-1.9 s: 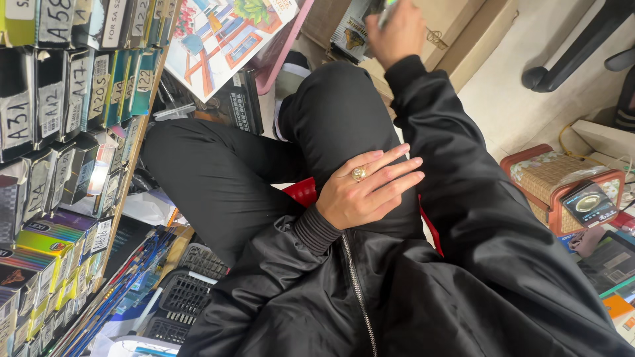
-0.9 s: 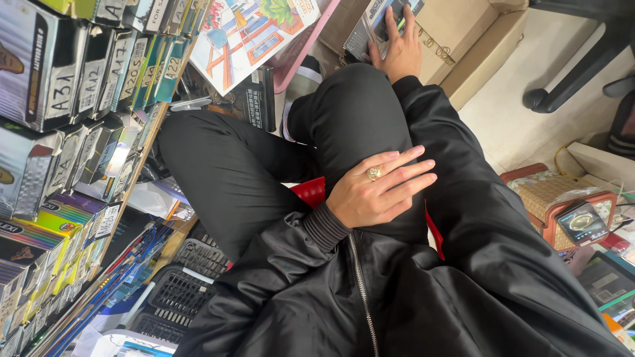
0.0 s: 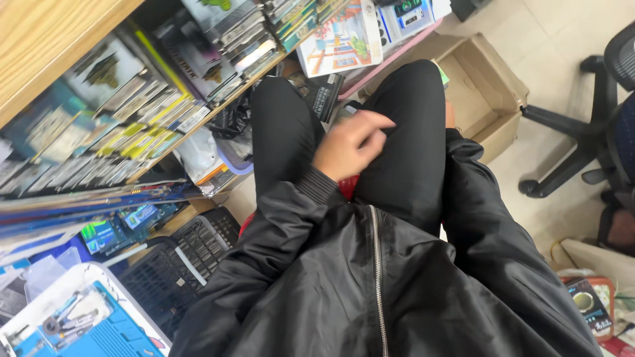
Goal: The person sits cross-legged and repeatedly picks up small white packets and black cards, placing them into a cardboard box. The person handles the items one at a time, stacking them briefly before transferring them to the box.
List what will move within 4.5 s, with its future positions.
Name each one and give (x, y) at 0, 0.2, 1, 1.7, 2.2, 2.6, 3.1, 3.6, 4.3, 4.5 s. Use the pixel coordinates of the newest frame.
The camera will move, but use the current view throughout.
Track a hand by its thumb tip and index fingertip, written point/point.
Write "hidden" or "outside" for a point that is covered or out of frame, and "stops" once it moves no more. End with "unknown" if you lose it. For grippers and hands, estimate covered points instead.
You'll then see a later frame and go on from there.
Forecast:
silver holographic screen protector box: (196, 60) (196, 60) (228, 104) (314, 141) (315, 143) (324, 177) (335, 157) (322, 158) stops
left hand: (380, 134)/(392, 125) (257, 94)/(251, 78) (250, 130)/(252, 115) (281, 138)/(263, 115) (348, 151)/(318, 133) (348, 181)/(321, 137) (354, 182)/(322, 125) (332, 176)/(319, 120) (333, 181)/(326, 125) (334, 183)/(328, 128)
right hand: (429, 97)/(430, 90) (442, 91)/(440, 87) (470, 79)/(464, 73) (367, 119)/(347, 117) (352, 129)/(351, 113) (355, 131)/(343, 123) (360, 125)/(355, 120) (354, 131)/(348, 124) (358, 139)/(351, 124) (361, 143)/(354, 124)

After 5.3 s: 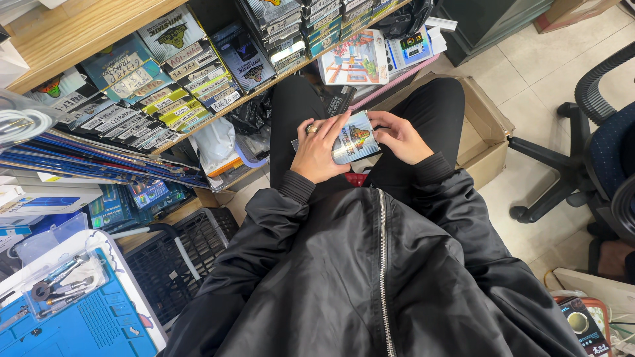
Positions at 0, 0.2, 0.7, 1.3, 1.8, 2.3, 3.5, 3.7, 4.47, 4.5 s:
silver holographic screen protector box: (341, 140) (341, 140) (343, 140) (341, 136) (332, 134) stops
left hand: (346, 166)/(349, 112) (346, 166)/(350, 113) (348, 165)/(352, 113) (346, 159)/(343, 107) (339, 143)/(345, 111) (337, 144)/(348, 111) (335, 151)/(350, 117) stops
right hand: (373, 134)/(365, 114) (373, 135)/(365, 114) (373, 133)/(366, 117) (380, 117)/(381, 106) (367, 128)/(369, 116) (362, 135)/(363, 119) (361, 139)/(360, 130) stops

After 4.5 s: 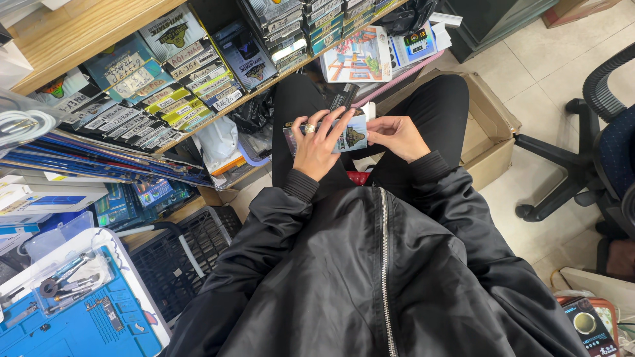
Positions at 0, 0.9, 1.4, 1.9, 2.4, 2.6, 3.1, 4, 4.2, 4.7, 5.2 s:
left hand: (336, 148)/(352, 113) (336, 147)/(352, 112) (336, 148)/(351, 113) (332, 151)/(350, 113) (329, 163)/(345, 119) (328, 163)/(344, 119) (328, 162)/(342, 116) (332, 159)/(341, 109) (333, 159)/(341, 109) (330, 159)/(340, 110) (328, 160)/(338, 111)
right hand: (362, 136)/(361, 126) (360, 137)/(360, 128) (358, 138)/(360, 130) (358, 139)/(359, 133) (356, 140)/(356, 141) (356, 139)/(355, 141) (360, 137)/(358, 137) (359, 133)/(357, 130) (360, 131)/(358, 131) (359, 127)/(358, 128) (361, 123)/(362, 117)

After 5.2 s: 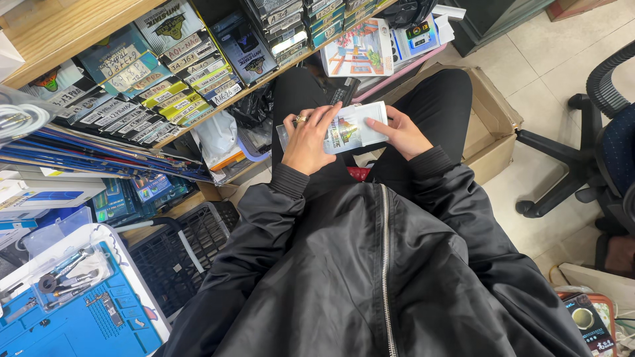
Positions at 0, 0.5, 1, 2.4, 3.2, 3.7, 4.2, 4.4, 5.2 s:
silver holographic screen protector box: (321, 133) (296, 131) (309, 148) (268, 144) (334, 151) (530, 59) (464, 143) (453, 145) hidden
stack of white paper sleeves: (367, 124) (373, 108) (379, 97) (317, 142) (298, 122) (300, 125) (316, 130) (318, 132) (318, 135)
left hand: (328, 156)/(339, 105) (302, 160)/(301, 105) (322, 181)/(322, 127) (298, 111)/(347, 134) (267, 94)/(322, 95) (273, 100)/(318, 104) (292, 101)/(336, 108) (295, 104)/(338, 110) (309, 103)/(336, 107)
right hand: (362, 119)/(363, 112) (391, 98)/(395, 95) (403, 92)/(400, 89) (322, 120)/(316, 111) (326, 165)/(329, 132) (525, 88)/(524, 79) (470, 154)/(468, 162) (464, 157)/(460, 169) (317, 180)/(324, 114)

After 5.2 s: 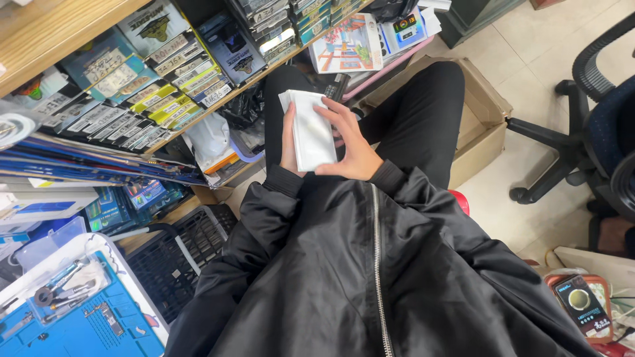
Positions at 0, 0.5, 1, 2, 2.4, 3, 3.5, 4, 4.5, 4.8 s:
stack of white paper sleeves: (311, 130) (310, 135) (330, 151) (335, 149) (339, 152) (339, 157) (340, 154) (341, 153) (336, 145) (329, 155)
black screen protector with gold logo: hidden hidden hidden hidden hidden (368, 125) (372, 114) (376, 103) (407, 88) (354, 115)
left hand: (299, 98)/(328, 101) (294, 101)/(317, 100) (321, 116)/(348, 122) (340, 128)/(356, 140) (342, 132)/(364, 145) (344, 141)/(367, 146) (342, 140)/(367, 145) (340, 133)/(367, 143) (331, 126)/(357, 132) (329, 121)/(353, 135)
right hand: (312, 175)/(315, 109) (313, 187)/(309, 123) (341, 125)/(339, 111) (357, 112)/(356, 109) (363, 111)/(358, 110) (365, 136)/(366, 126) (373, 106)/(374, 101) (388, 92)/(388, 85) (445, 67)/(447, 62) (383, 92)/(383, 90)

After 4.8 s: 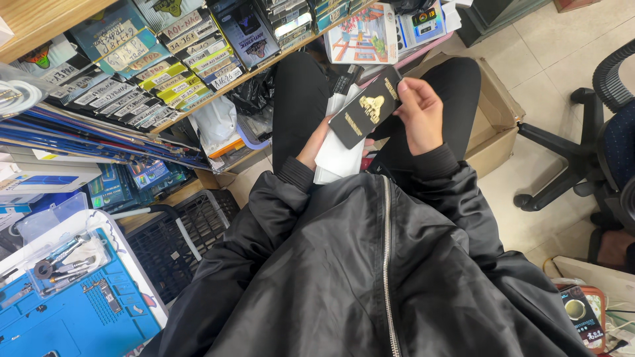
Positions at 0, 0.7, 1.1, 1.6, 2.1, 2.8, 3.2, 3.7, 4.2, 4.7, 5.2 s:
stack of white paper sleeves: (339, 147) (337, 149) (336, 148) (333, 143) (332, 140) (324, 135) (326, 142) (325, 143) (337, 140) (349, 142) (349, 142)
black screen protector with gold logo: (368, 107) (369, 117) (365, 115) (355, 101) (352, 97) (340, 92) (347, 97) (350, 101) (374, 104) (423, 69) (428, 68)
left hand: (342, 112)/(365, 127) (349, 122)/(369, 131) (346, 117)/(370, 120) (340, 107)/(368, 113) (335, 111)/(362, 119) (312, 105)/(343, 105) (321, 107)/(350, 110) (322, 118)/(354, 120) (338, 118)/(366, 122) (346, 130)/(367, 125) (343, 130)/(366, 132)
right hand: (401, 85)/(400, 83) (403, 81)/(404, 68) (378, 105)/(381, 70) (343, 148)/(336, 111) (353, 142)/(343, 106) (347, 143)/(338, 111) (367, 132)/(359, 98) (380, 117)/(377, 85) (400, 98)/(403, 97) (446, 77)/(448, 77) (453, 76)/(456, 74)

